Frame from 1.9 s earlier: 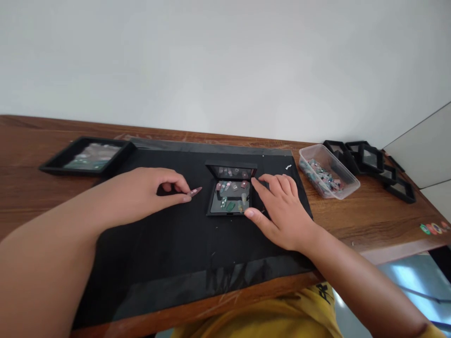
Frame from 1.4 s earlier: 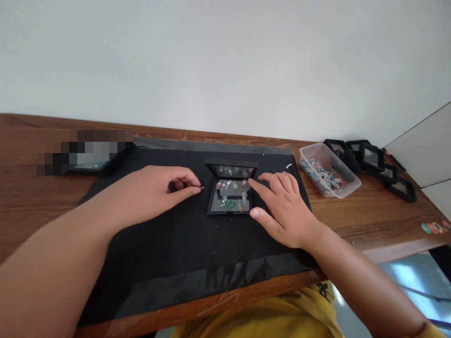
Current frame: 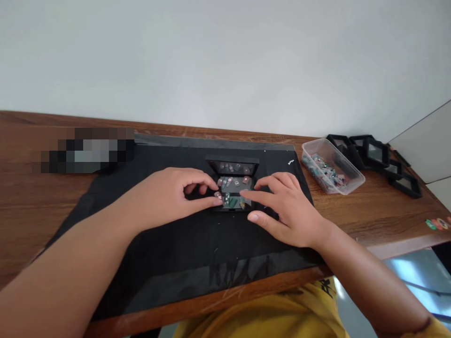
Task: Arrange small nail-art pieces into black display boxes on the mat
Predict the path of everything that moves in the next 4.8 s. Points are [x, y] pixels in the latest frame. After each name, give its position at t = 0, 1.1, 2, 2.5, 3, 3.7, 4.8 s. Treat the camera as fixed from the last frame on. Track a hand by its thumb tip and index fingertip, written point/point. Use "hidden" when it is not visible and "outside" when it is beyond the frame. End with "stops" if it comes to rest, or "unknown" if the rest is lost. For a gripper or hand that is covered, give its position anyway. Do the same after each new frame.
left hand: [221, 201]/[212, 195] [219, 197]/[218, 194] [230, 197]/[232, 186] [231, 198]/[235, 184] [223, 189]/[224, 186] [225, 192]/[223, 179] [223, 193]/[223, 177]
right hand: [245, 215]/[240, 197] [244, 210]/[246, 213] [240, 218]/[237, 209] [246, 212]/[240, 200] [241, 217]/[242, 198] [235, 222]/[238, 200] [243, 204]/[242, 185]

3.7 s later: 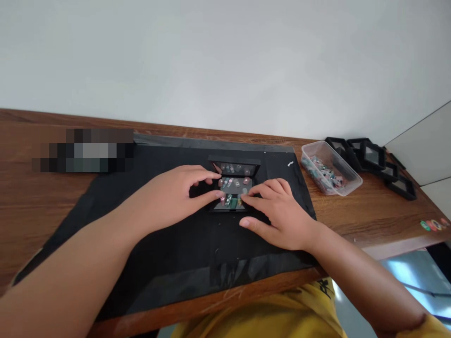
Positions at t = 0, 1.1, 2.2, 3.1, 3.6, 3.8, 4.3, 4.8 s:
left hand: [225, 193]/[223, 180] [224, 194]/[223, 178] [234, 202]/[220, 201] [206, 161]/[191, 152] [221, 167]/[220, 159] [218, 164]/[219, 159] [214, 165]/[216, 162] [216, 179]/[214, 179]
right hand: [235, 222]/[238, 201] [243, 205]/[242, 186] [242, 214]/[238, 192] [243, 215]/[240, 194] [243, 215]/[242, 195] [242, 216]/[240, 196] [244, 217]/[241, 198] [249, 212]/[249, 196]

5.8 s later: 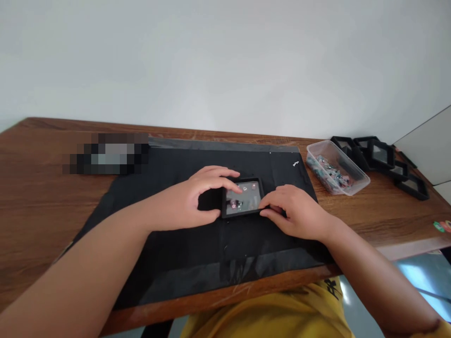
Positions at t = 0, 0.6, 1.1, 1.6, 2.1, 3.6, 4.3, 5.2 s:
small black display box: [242, 198] [244, 200] [244, 200] [245, 199] [245, 199] [245, 200] [244, 199] [254, 188]
pink decorated nail tip: [233, 203] [233, 206] [233, 206] [234, 206] [235, 205] [234, 206] [234, 205] [243, 193]
left hand: [220, 208]/[235, 196] [235, 224]/[238, 176] [234, 224]/[238, 178] [234, 220]/[237, 178] [233, 220]/[239, 177] [236, 223]/[244, 178] [233, 217]/[240, 177] [230, 194]/[232, 159]
right hand: [261, 210]/[260, 214] [260, 216]/[262, 222] [261, 216]/[262, 221] [261, 216]/[262, 221] [261, 216]/[262, 220] [255, 222]/[249, 186] [250, 219]/[253, 175] [260, 216]/[263, 170]

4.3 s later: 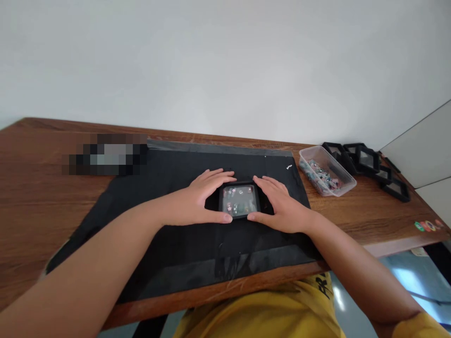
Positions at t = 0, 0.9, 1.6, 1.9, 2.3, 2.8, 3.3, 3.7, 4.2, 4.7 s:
small black display box: [239, 200] [249, 190] [249, 184] [247, 181] [238, 172] [216, 153] [229, 166] [247, 183] [250, 198] [247, 208]
pink decorated nail tip: [229, 206] [238, 194] hidden hidden hidden hidden [215, 172] [235, 190] [235, 206] [233, 219]
dark green nail tip: hidden hidden hidden hidden hidden hidden hidden [248, 193] [251, 209] [250, 218]
pointed teal nail tip: hidden hidden hidden hidden hidden hidden hidden [242, 193] [243, 210] [241, 220]
left hand: [228, 217]/[236, 179] [226, 194]/[228, 162] [247, 187]/[236, 220] [243, 185]/[234, 214] [232, 173]/[223, 204] [211, 162]/[206, 177] [228, 186]/[216, 207] [243, 204]/[235, 226] [241, 225]/[235, 240] [239, 208]/[237, 208]
right hand: [245, 219]/[249, 177] [255, 216]/[258, 172] [255, 211]/[259, 169] [253, 212]/[262, 159] [253, 214]/[260, 162] [252, 215]/[257, 170] [262, 182]/[260, 176] [252, 195]/[266, 211] [252, 223]/[272, 227] [253, 231]/[277, 230]

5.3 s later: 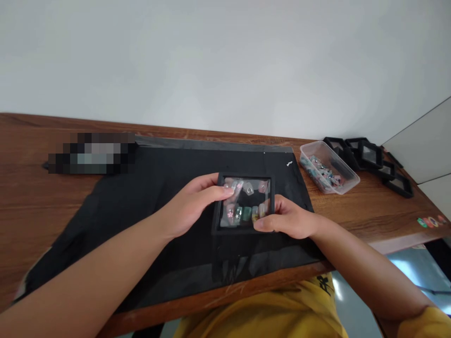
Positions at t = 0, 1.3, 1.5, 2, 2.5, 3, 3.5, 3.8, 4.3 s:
small black display box: [245, 204] [240, 207] [239, 208] [244, 207] [245, 197] [245, 195] [237, 192] [235, 196] [234, 197]
pink decorated nail tip: [230, 213] [226, 215] [225, 216] [233, 214] [233, 204] [234, 202] [228, 204] [224, 204] [218, 205]
dark green nail tip: [247, 214] [243, 218] [241, 219] [231, 250] stops
pointed teal nail tip: [238, 215] [235, 217] [234, 217] [255, 239] stops
left hand: [238, 192]/[232, 196] [251, 191]/[232, 198] [249, 189]/[234, 197] [252, 193]/[243, 193] [249, 187]/[242, 180] [244, 215]/[237, 167] [237, 203]/[234, 170] [234, 190]/[233, 173] [232, 175]/[224, 186]
right hand: [245, 234]/[273, 228] [239, 241]/[265, 231] [236, 244]/[263, 233] [246, 193]/[256, 196] [250, 185]/[259, 190] [251, 186]/[254, 190] [252, 215]/[248, 182] [248, 211]/[252, 174] [250, 213]/[253, 183]

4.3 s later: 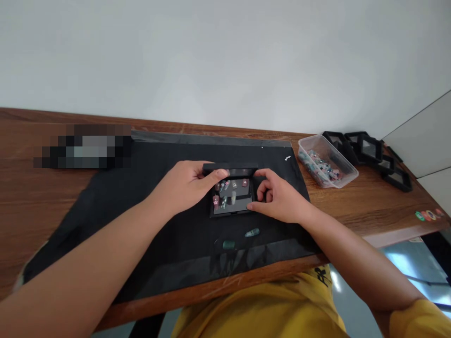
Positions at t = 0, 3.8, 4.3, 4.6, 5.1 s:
right hand: [248, 208]/[251, 178] [253, 184]/[250, 181] [255, 185]/[252, 183] [255, 186]/[251, 184] [262, 189]/[254, 167]

